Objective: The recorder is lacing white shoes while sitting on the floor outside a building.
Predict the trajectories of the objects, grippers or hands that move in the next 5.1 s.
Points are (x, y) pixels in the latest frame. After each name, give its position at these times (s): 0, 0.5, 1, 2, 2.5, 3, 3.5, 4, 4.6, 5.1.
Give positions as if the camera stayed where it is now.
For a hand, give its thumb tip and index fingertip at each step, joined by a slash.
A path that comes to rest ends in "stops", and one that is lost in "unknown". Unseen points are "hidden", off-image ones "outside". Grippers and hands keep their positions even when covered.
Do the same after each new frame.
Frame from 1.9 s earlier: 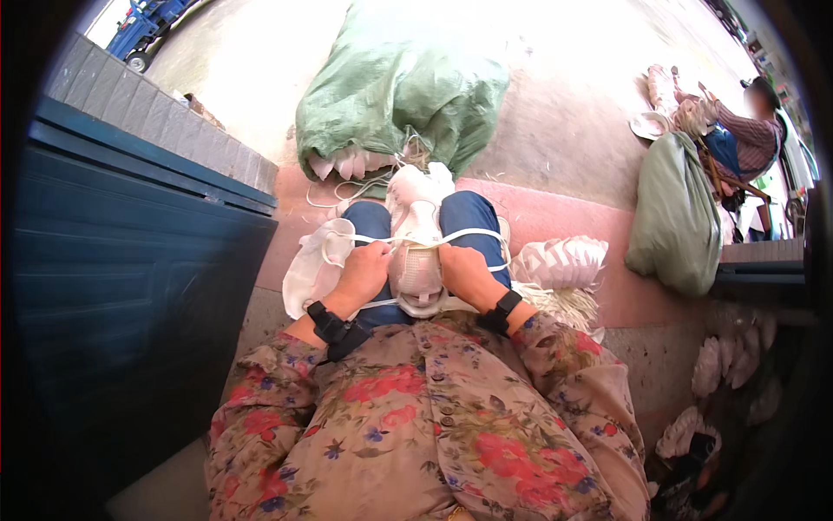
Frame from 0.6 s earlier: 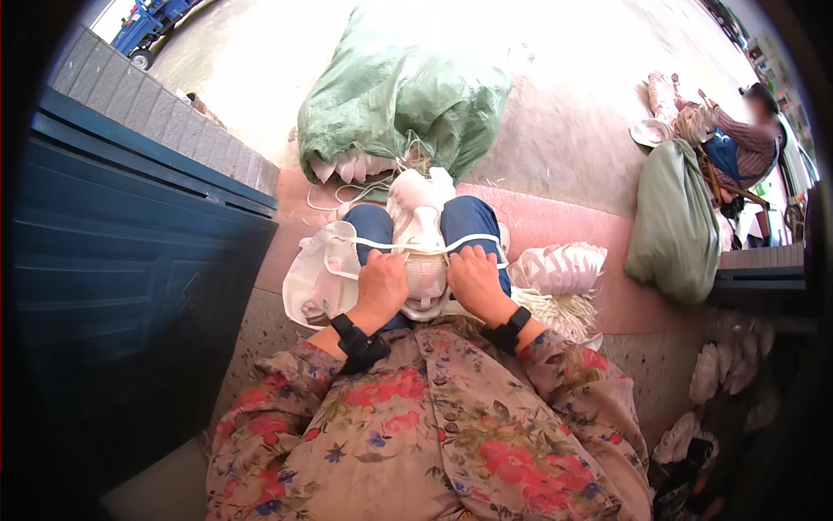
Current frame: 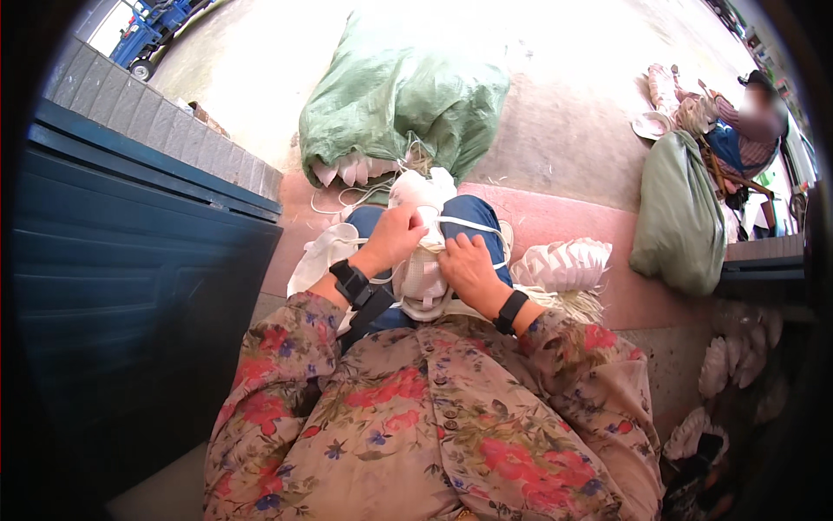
white shoelace: (432, 244) (461, 258) (421, 251) (429, 257) (427, 253) (433, 257) (437, 257) (419, 255) (431, 257) (421, 256)
left hand: (422, 231)/(416, 231) (457, 240)/(455, 233) (411, 242)/(415, 228) (407, 233)/(410, 226) (299, 139)/(309, 139) (441, 67)/(471, 92) (428, 261)/(426, 260) (241, 110)/(250, 111) (418, 266)/(409, 272) (418, 267)/(412, 274)
right hand: (451, 266)/(449, 261) (750, 193)/(739, 212) (428, 275)/(422, 275) (729, 198)/(722, 225) (663, 154)/(662, 158) (465, 199)/(449, 205) (704, 212)/(685, 210) (682, 197)/(674, 179) (450, 271)/(451, 271) (437, 265)/(439, 268)

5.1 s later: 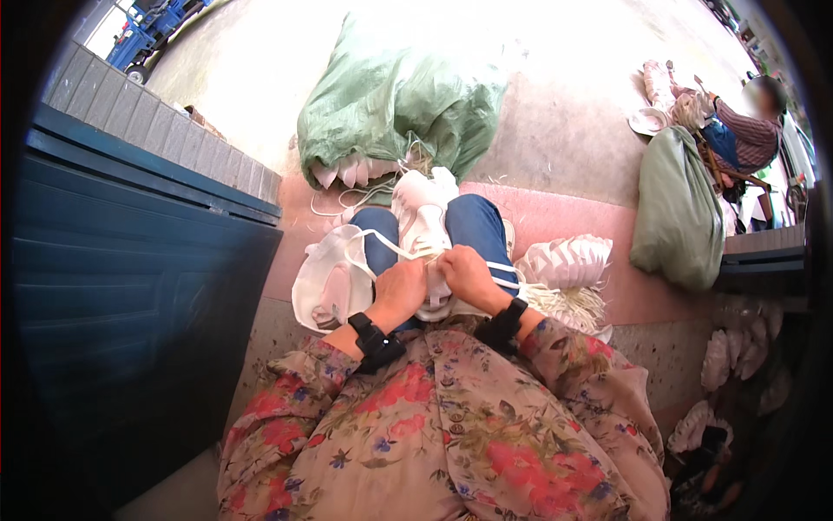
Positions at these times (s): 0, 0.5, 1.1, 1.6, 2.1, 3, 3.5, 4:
left hand: (424, 267)/(418, 275) (426, 266)/(427, 271) (414, 244)/(418, 252) (418, 266)/(417, 268) (432, 264)/(425, 267) (440, 259)/(433, 272) (432, 250)/(421, 257) (222, 199)/(230, 198)
right hand: (443, 264)/(445, 268) (442, 265)/(439, 256) (440, 242)/(445, 250) (455, 242)/(451, 245) (428, 251)/(428, 250) (452, 269)/(453, 272) (478, 245)/(475, 254) (623, 242)/(620, 251)

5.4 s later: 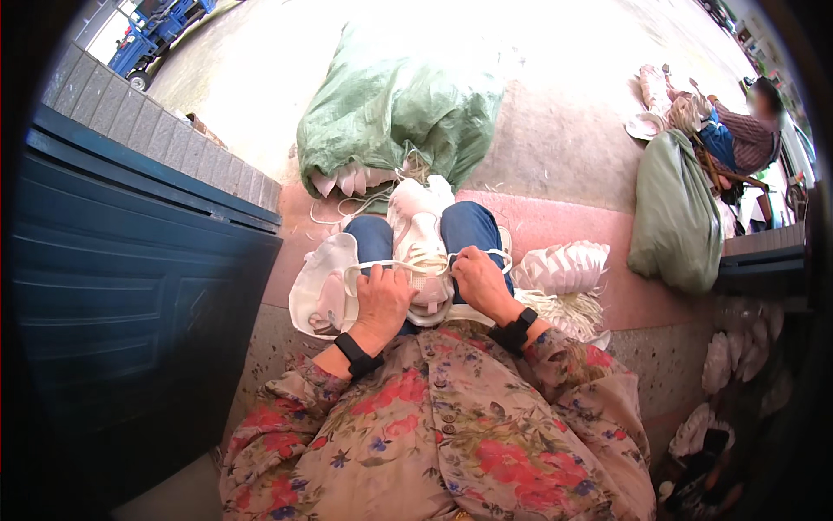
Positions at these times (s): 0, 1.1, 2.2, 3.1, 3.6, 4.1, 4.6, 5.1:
white shoelace: (427, 264) (466, 257) (432, 269) (420, 262) (434, 270) (424, 265) (427, 274) (424, 272)
left hand: (408, 292)/(400, 281) (464, 250)/(459, 234) (408, 247)/(411, 238) (400, 269)/(406, 252) (443, 267)/(448, 251) (311, 174)/(321, 170) (397, 288)/(393, 289) (395, 285)/(391, 289)
right hand: (458, 273)/(457, 274) (454, 281)/(455, 276) (550, 178)/(536, 187) (409, 279)/(416, 282) (549, 237)/(528, 248) (579, 178)/(576, 190) (467, 284)/(468, 287) (466, 278)/(464, 280)

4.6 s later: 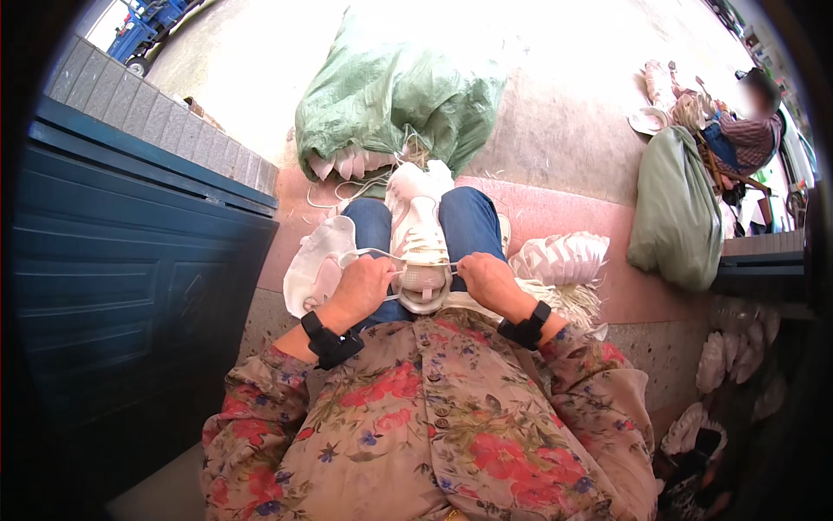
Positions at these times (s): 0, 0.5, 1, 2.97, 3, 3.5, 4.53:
stack of laced white shoe uppers: (319, 267) (319, 267) (319, 267) (319, 267) (271, 276) (273, 334) (383, 260)
left hand: (394, 273)/(389, 274) (392, 270)/(387, 274) (399, 278)/(398, 276) (286, 262)/(295, 264) (287, 275)/(301, 280) (330, 334)/(319, 308) (380, 312)/(374, 278)
right hand: (465, 271)/(467, 274) (464, 265)/(462, 267) (456, 271)/(457, 273) (481, 224)/(480, 217) (478, 228)/(477, 222) (317, 269)/(325, 269) (466, 196)/(441, 192)

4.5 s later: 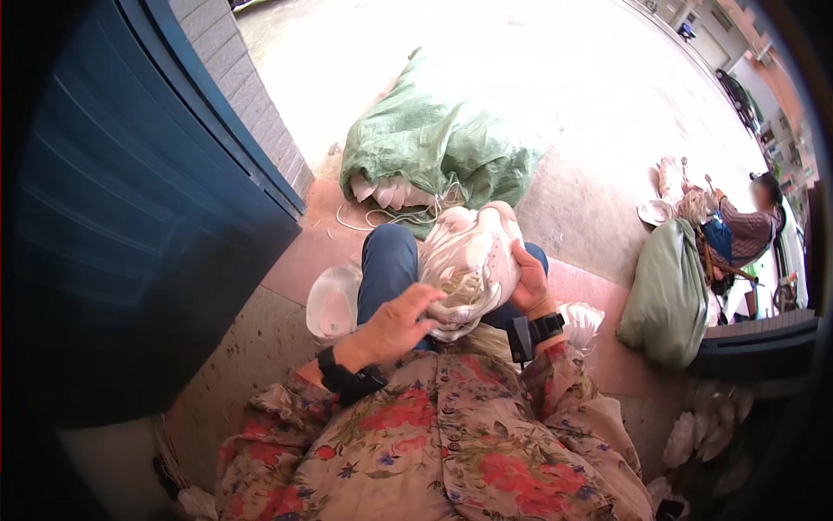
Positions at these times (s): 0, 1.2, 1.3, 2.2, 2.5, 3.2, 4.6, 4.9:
stack of laced white shoe uppers: (466, 271) (451, 240) (449, 239) (429, 242) (423, 240) (340, 187) (399, 223) (399, 223)
left hand: (432, 324)/(437, 290) (429, 293)/(448, 267) (429, 291)/(447, 264) (426, 295)/(427, 266) (419, 285)/(415, 258) (325, 227)/(314, 207) (471, 317)/(475, 292) (465, 299)/(477, 276)
right hand: (517, 242)/(494, 235) (471, 287)/(463, 278) (472, 287)/(465, 278) (469, 264)/(461, 270) (471, 257)/(464, 265) (386, 148)/(379, 155) (500, 291)/(506, 281) (494, 287)/(498, 275)

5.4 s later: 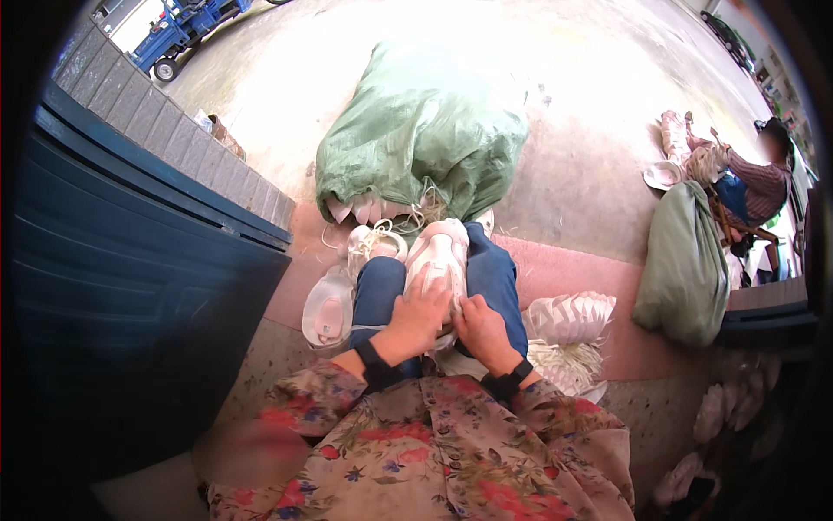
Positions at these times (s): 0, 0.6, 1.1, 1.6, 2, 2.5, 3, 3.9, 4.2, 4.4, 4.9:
stack of unlaced white shoe uppers: (437, 270) (435, 285) stops
white shoelace: hidden hidden hidden (483, 361) (494, 317) (448, 331) (440, 318) (438, 273) stops
left hand: (435, 316)/(442, 287) (413, 305)/(409, 303) (441, 345)/(443, 340) (476, 365)/(473, 358) (441, 317)/(447, 323) (456, 347)/(460, 344) (391, 268)/(392, 265) (433, 274)/(427, 270) (433, 276)/(426, 272) (433, 275)/(425, 272) (430, 277)/(423, 262)
right hand: (459, 315)/(463, 302) (452, 322)/(457, 307) (514, 340)/(515, 335) (495, 364)/(494, 360) (551, 307)/(550, 301) (459, 332)/(449, 321) (450, 281)/(449, 289) (449, 276)/(453, 275) (446, 268)/(449, 270) (443, 272)/(448, 274) (440, 269)/(440, 280)

